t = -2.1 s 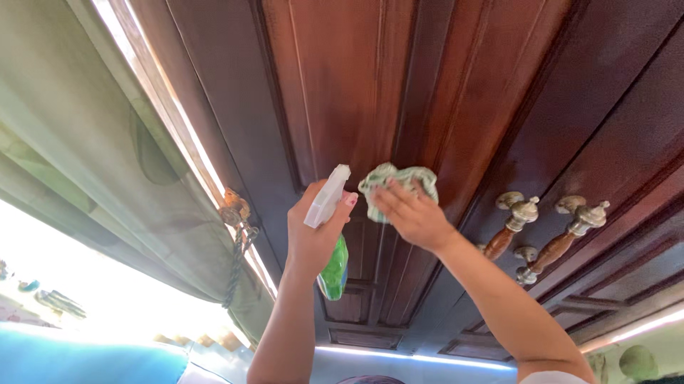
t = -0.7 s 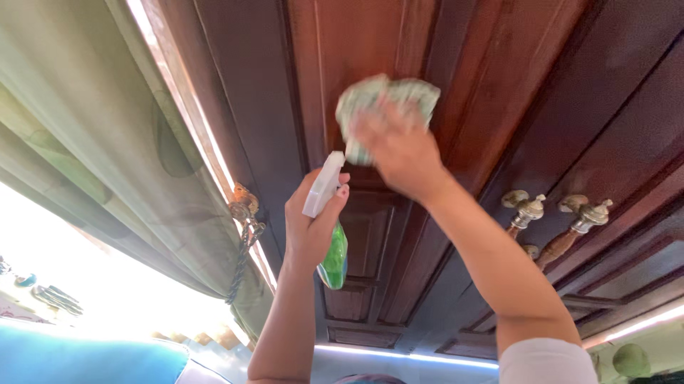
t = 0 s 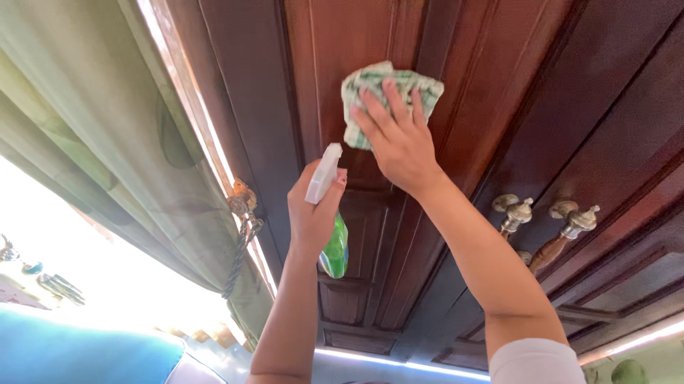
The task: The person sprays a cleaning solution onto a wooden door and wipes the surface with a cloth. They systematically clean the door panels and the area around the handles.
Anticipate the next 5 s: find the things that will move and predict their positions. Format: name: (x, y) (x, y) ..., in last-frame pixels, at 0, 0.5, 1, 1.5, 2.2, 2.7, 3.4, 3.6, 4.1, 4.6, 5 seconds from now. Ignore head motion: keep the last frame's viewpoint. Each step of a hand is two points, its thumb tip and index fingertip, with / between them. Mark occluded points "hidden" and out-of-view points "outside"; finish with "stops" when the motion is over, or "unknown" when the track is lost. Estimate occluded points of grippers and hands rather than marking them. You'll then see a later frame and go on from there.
green spray bottle with white trigger head: (330, 211) (325, 197) (313, 208) (298, 208) (266, 206) (245, 212) (221, 219) (220, 217) (231, 216) (243, 212) (254, 210)
green and white checked cloth: (390, 103) (381, 182) (371, 173) (358, 114) (316, 126) (284, 78) (261, 86) (268, 157) (280, 78) (294, 155) (317, 82)
left hand: (339, 179)/(337, 163) (339, 160)/(333, 145) (328, 174)/(325, 158) (310, 174)/(308, 159) (277, 171)/(275, 157) (256, 178)/(257, 164) (233, 186)/(234, 175) (232, 184)/(233, 169) (243, 183)/(244, 172) (255, 180)/(255, 166) (267, 178)/(267, 164)
right hand: (375, 131)/(358, 108) (382, 203)/(362, 186) (366, 191)/(344, 177) (347, 143)/(327, 123) (307, 156)/(288, 136) (271, 114)/(244, 85) (250, 121)/(230, 96) (265, 187)/(251, 170) (269, 110)/(241, 89) (292, 180)/(275, 169) (301, 116)/(283, 93)

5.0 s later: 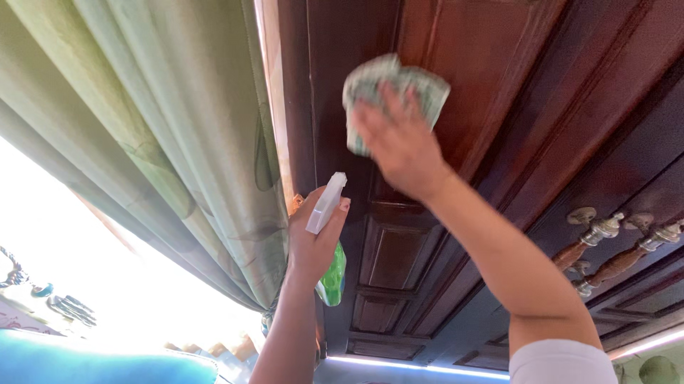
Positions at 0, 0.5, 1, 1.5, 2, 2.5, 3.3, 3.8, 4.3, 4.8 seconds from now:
green spray bottle with white trigger head: (329, 239) (350, 243) (362, 256) (362, 259) (368, 261) (358, 254) (357, 239) (364, 236) (376, 238) (394, 236)
green and white checked cloth: (393, 102) (440, 214) (397, 208) (455, 217) (442, 219) (422, 159) (409, 137) (420, 158) (485, 43) (432, 171)
left hand: (343, 204)/(338, 188) (364, 209)/(360, 195) (373, 228)/(371, 213) (372, 232)/(371, 219) (378, 234)/(377, 221) (372, 226)/(369, 212) (371, 210)/(368, 196) (378, 208)/(376, 194) (391, 209)/(390, 196) (409, 206)/(409, 192)
right hand: (372, 137)/(356, 114) (420, 228)/(413, 211) (377, 230)/(373, 213) (431, 233)/(428, 213) (423, 231)/(417, 212) (396, 176)/(384, 158) (396, 158)/(374, 141) (401, 184)/(383, 167) (442, 82)/(435, 40) (433, 193)/(406, 179)

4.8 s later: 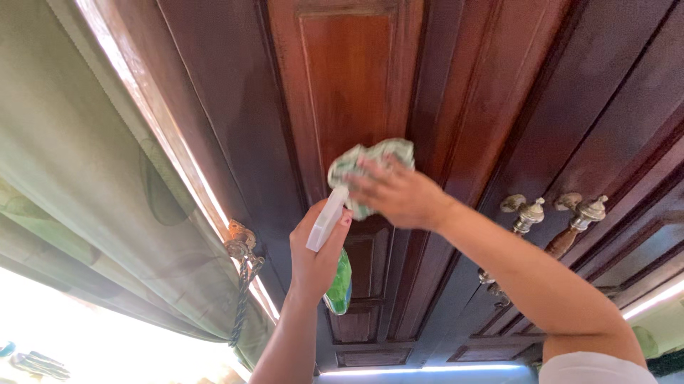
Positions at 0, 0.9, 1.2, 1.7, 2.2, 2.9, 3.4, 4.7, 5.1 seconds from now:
green spray bottle with white trigger head: (333, 251) (365, 256) (374, 255) (390, 251) (400, 259) (415, 257) (402, 260) (273, 307) (270, 305)
green and white checked cloth: (371, 174) (404, 215) (437, 129) (434, 179) (466, 177) (444, 236) (458, 161) (292, 238) (299, 239)
left hand: (344, 217)/(344, 201) (374, 224)/(372, 205) (386, 223)/(383, 205) (401, 217)/(398, 198) (415, 226)/(412, 209) (427, 225)/(423, 208) (410, 229)/(406, 214) (276, 284)/(269, 271) (273, 285)/(263, 273)
right hand: (376, 195)/(344, 186) (392, 237)/(382, 219) (422, 153)/(416, 130) (423, 197)/(416, 175) (455, 195)/(461, 171) (430, 252)/(443, 227) (439, 180)/(439, 155) (289, 265)/(272, 251) (297, 261)/(277, 251)

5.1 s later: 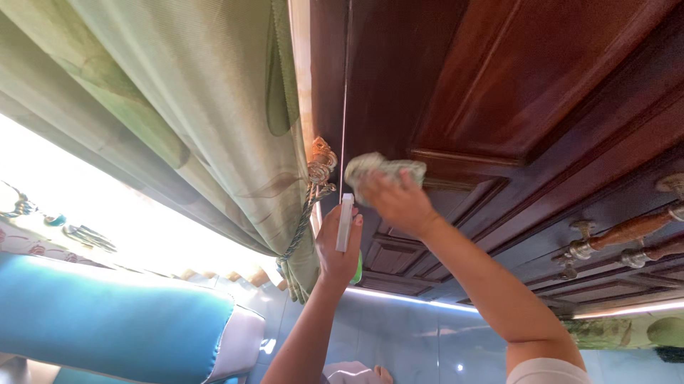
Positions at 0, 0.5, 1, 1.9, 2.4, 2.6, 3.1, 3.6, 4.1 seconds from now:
green spray bottle with white trigger head: (349, 239) (353, 240) (344, 244) (335, 252) (340, 248) (347, 242) (367, 234) (373, 235) (376, 236)
green and white checked cloth: (383, 176) (368, 216) (364, 178) (359, 226) (374, 147) (369, 170) (457, 195) (455, 199) (416, 194)
left hand: (356, 219)/(347, 204) (357, 222)/(345, 208) (347, 225)/(337, 215) (338, 238)/(331, 229) (344, 234)/(336, 223) (352, 229)/(343, 217) (374, 218)/(367, 208) (381, 220)/(374, 208) (383, 221)/(378, 209)
right hand: (374, 199)/(357, 183) (364, 239)/(351, 227) (358, 207)/(347, 190) (354, 245)/(345, 234) (352, 173)/(343, 156) (351, 194)/(343, 178) (433, 210)/(434, 188) (434, 202)/(430, 188) (397, 205)/(394, 192)

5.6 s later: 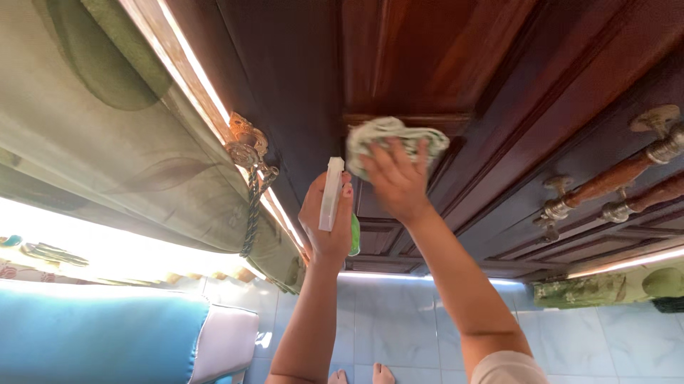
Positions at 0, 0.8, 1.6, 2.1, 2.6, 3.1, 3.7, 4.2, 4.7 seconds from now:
green spray bottle with white trigger head: (340, 209) (344, 235) (350, 246) (356, 259) (360, 262) (375, 257) (378, 254) (365, 249) (358, 253)
green and white checked cloth: (395, 146) (382, 208) (374, 204) (401, 223) (397, 223) (425, 213) (398, 207) (412, 159) (373, 215)
left hand: (345, 189)/(337, 174) (353, 222)/(347, 209) (356, 235)/(350, 223) (362, 249)/(356, 242) (366, 253)/(360, 246) (383, 249)/(378, 239) (385, 244)/(380, 233) (370, 239)/(364, 229) (363, 243)/(357, 231)
right hand: (375, 166)/(362, 153) (370, 229)/(361, 219) (368, 226)/(357, 213) (395, 239)/(386, 228) (392, 235)/(382, 226) (410, 232)/(410, 223) (389, 229)/(378, 218) (397, 191)/(386, 178) (373, 232)/(359, 223)

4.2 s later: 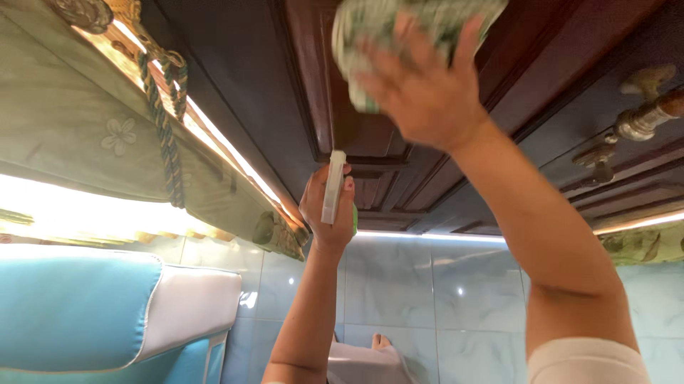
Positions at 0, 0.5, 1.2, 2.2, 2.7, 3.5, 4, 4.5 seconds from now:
green spray bottle with white trigger head: (339, 196) (326, 201) (329, 191) (422, 163) (403, 191) (413, 182) (431, 179) (455, 175)
green and white checked cloth: (411, 37) (357, 157) (360, 154) (550, 74) (424, 161) (460, 153) (550, 56) (475, 159)
left hand: (345, 181)/(337, 165) (334, 185)/(325, 168) (335, 174)/(327, 158) (439, 141)/(430, 125) (413, 174)/(407, 160) (423, 166)/(418, 153) (444, 164)/(438, 148) (470, 160)/(467, 142)
right hand: (386, 100)/(367, 76) (357, 180)/(337, 168) (364, 173)/(339, 165) (510, 121)/(502, 104) (419, 188)/(401, 179) (436, 176)/(433, 160) (497, 94)/(507, 60) (447, 177)/(443, 157)

